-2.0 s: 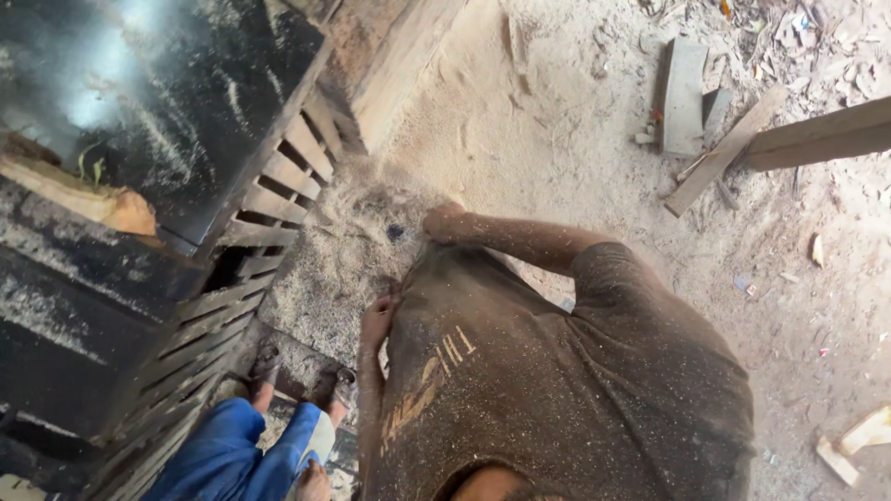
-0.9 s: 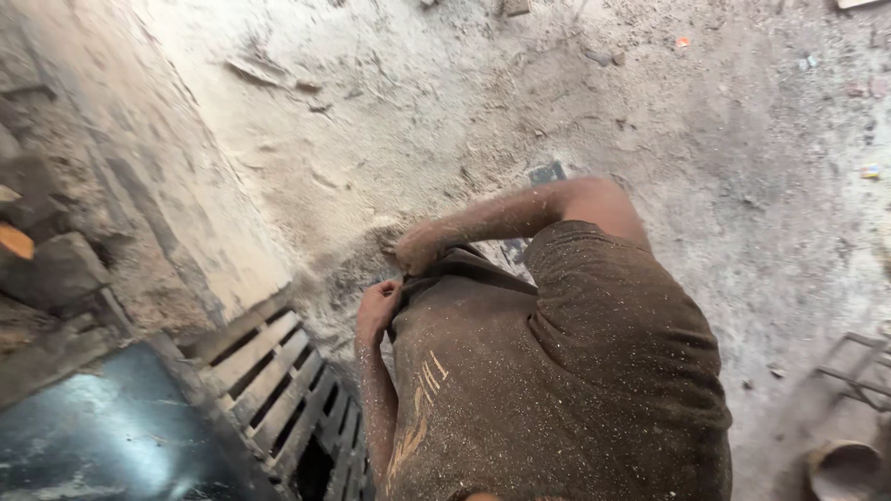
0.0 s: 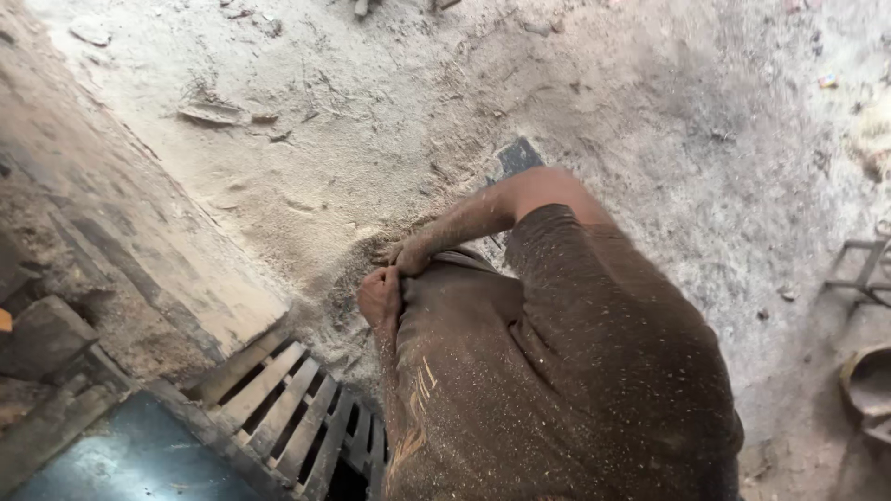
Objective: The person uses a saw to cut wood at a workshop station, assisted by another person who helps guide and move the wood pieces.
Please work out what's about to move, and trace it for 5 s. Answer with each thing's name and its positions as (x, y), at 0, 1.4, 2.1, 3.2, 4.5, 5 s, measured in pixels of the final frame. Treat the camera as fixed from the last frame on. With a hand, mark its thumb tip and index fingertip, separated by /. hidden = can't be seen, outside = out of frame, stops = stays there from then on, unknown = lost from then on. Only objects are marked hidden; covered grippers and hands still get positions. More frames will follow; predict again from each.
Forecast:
small yellow and red packet: hidden (342, 284) (379, 395) (326, 416) (320, 395) (312, 401)
left hand: (390, 265)/(398, 280) (350, 290)/(327, 287) (391, 372)/(385, 382) (343, 405)/(343, 397) (339, 382)/(329, 391) (335, 400)/(333, 411)
right hand: (399, 277)/(391, 288) (328, 274)/(331, 285) (368, 385)/(378, 375) (333, 419)/(325, 414) (330, 394)/(325, 393) (330, 386)/(327, 386)

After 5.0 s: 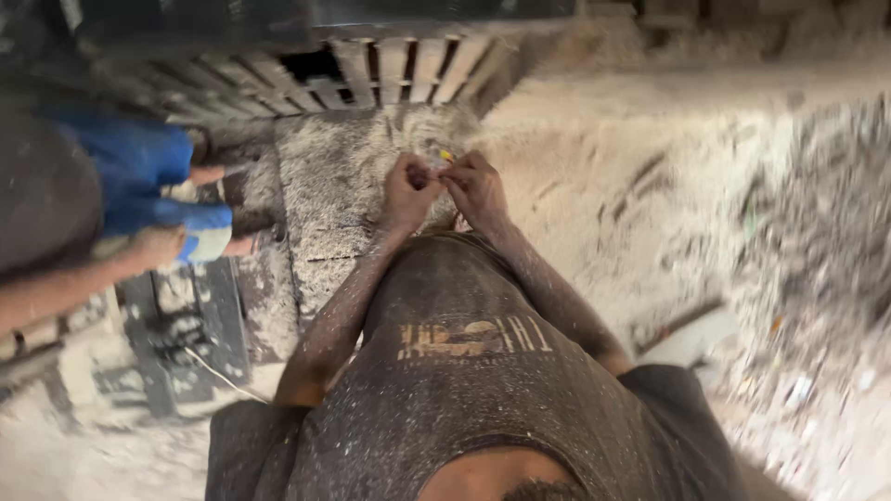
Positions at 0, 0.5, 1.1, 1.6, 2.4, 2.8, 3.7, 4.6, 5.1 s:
small yellow and red packet: (443, 157) (405, 169) (406, 163) (408, 167) (406, 162) (397, 153) (390, 152) (366, 148) (372, 143)
left hand: (436, 182)/(425, 173) (392, 164)/(398, 164) (383, 164)/(389, 161) (384, 168)/(384, 141) (397, 165)/(411, 158) (394, 160)/(407, 150) (387, 154)/(397, 143) (375, 154)/(372, 140) (383, 147)/(378, 135)
right hand: (444, 179)/(444, 174) (416, 163)/(425, 173) (419, 164)/(410, 162) (417, 171)/(414, 171) (408, 170)/(402, 159) (393, 160)/(386, 160) (397, 154)/(390, 146) (376, 154)/(377, 146) (388, 149)/(386, 143)

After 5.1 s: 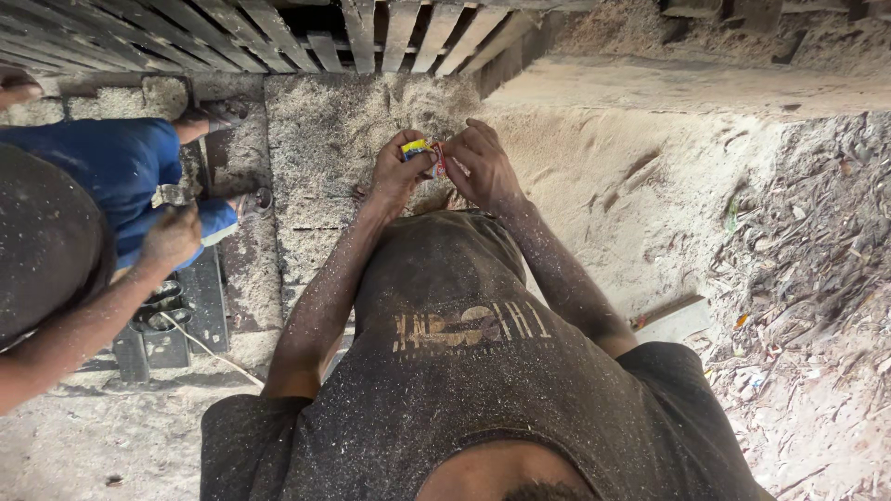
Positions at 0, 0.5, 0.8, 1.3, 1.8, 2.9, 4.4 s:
small yellow and red packet: (423, 152) (418, 150) (422, 168) (433, 163) (434, 165) (431, 158) (537, 229)
left hand: (433, 155)/(426, 141) (421, 152)/(416, 135) (426, 170)/(421, 156) (436, 165)/(430, 151) (429, 161)/(433, 142) (429, 155)/(439, 136) (530, 231)/(526, 238)
right hand: (443, 158)/(441, 152) (494, 186)/(506, 177) (694, 481)/outside (681, 461)/outside (702, 466)/outside (427, 158)/(423, 139) (541, 226)/(533, 228)

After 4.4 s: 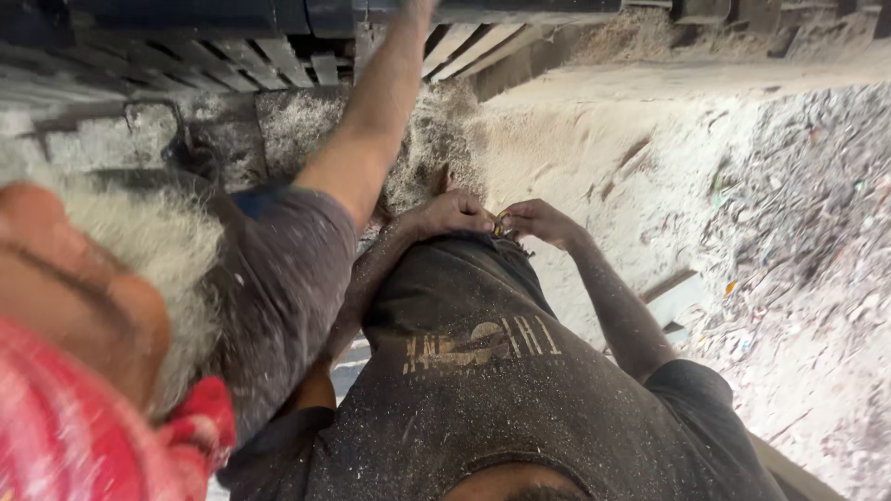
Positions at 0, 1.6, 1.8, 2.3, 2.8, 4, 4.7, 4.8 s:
pale wood slab with bark edge: hidden hidden (518, 0) (460, 69) (404, 89) (391, 78) (393, 93) (392, 89)
left hand: (488, 228)/(487, 234) (407, 183)/(398, 175) (418, 192)/(412, 184) (444, 134)/(431, 145) (405, 153)/(380, 135) (385, 133)/(370, 119) (386, 155)/(372, 139) (388, 153)/(371, 134)
right hand: (505, 220)/(498, 223) outside (495, 16)/outside (454, 98)/(470, 81) (406, 113)/(421, 103) (393, 96)/(413, 73) (399, 114)/(417, 89) (397, 112)/(415, 85)

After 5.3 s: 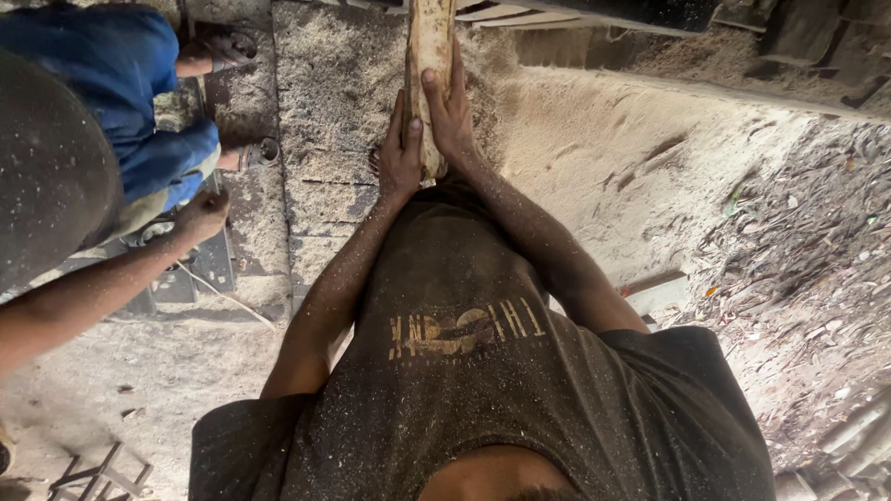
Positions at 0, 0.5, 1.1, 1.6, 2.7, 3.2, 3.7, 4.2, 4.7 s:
pale wood slab with bark edge: (432, 63) (434, 41) outside outside outside outside hidden hidden hidden
thick wide wood block: hidden hidden hidden hidden hidden hidden hidden (575, 40) (486, 105)
left hand: (413, 122)/(398, 95) (417, 75)/(403, 47) (446, 87)/(425, 34) (463, 35)/outside (405, 200)/(399, 175) (403, 176)/(386, 161) (411, 186)/(403, 172) (450, 144)/(444, 125) (476, 165)/(459, 135)
right hand: (431, 78)/(456, 43) (434, 25)/outside (468, 3)/outside outside (546, 117)/(549, 102) unknown

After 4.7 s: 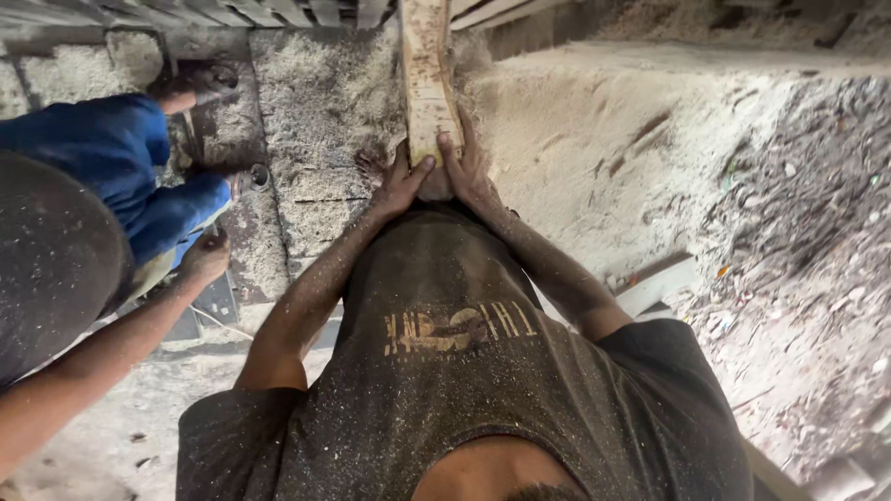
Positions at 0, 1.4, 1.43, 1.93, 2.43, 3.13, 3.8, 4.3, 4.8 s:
thick wide wood block: (429, 90) outside outside outside outside hidden hidden hidden hidden
narrow pale wood piece: hidden hidden hidden outside outside (451, 27) (368, 27) outside outside
left hand: (430, 153)/(412, 129) (391, 42)/(376, 19) (394, 35)/(377, 13) outside (413, 6)/(391, 11) (434, 108)/(414, 80) (369, 102)/(372, 100) (357, 17)/(347, 18) (399, 91)/(382, 52)
right hand: (442, 133)/(461, 104) (422, 27)/(443, 5) (423, 20)/outside outside outside (417, 55)/(474, 15) (359, 64)/(394, 7) outside (403, 76)/(423, 29)

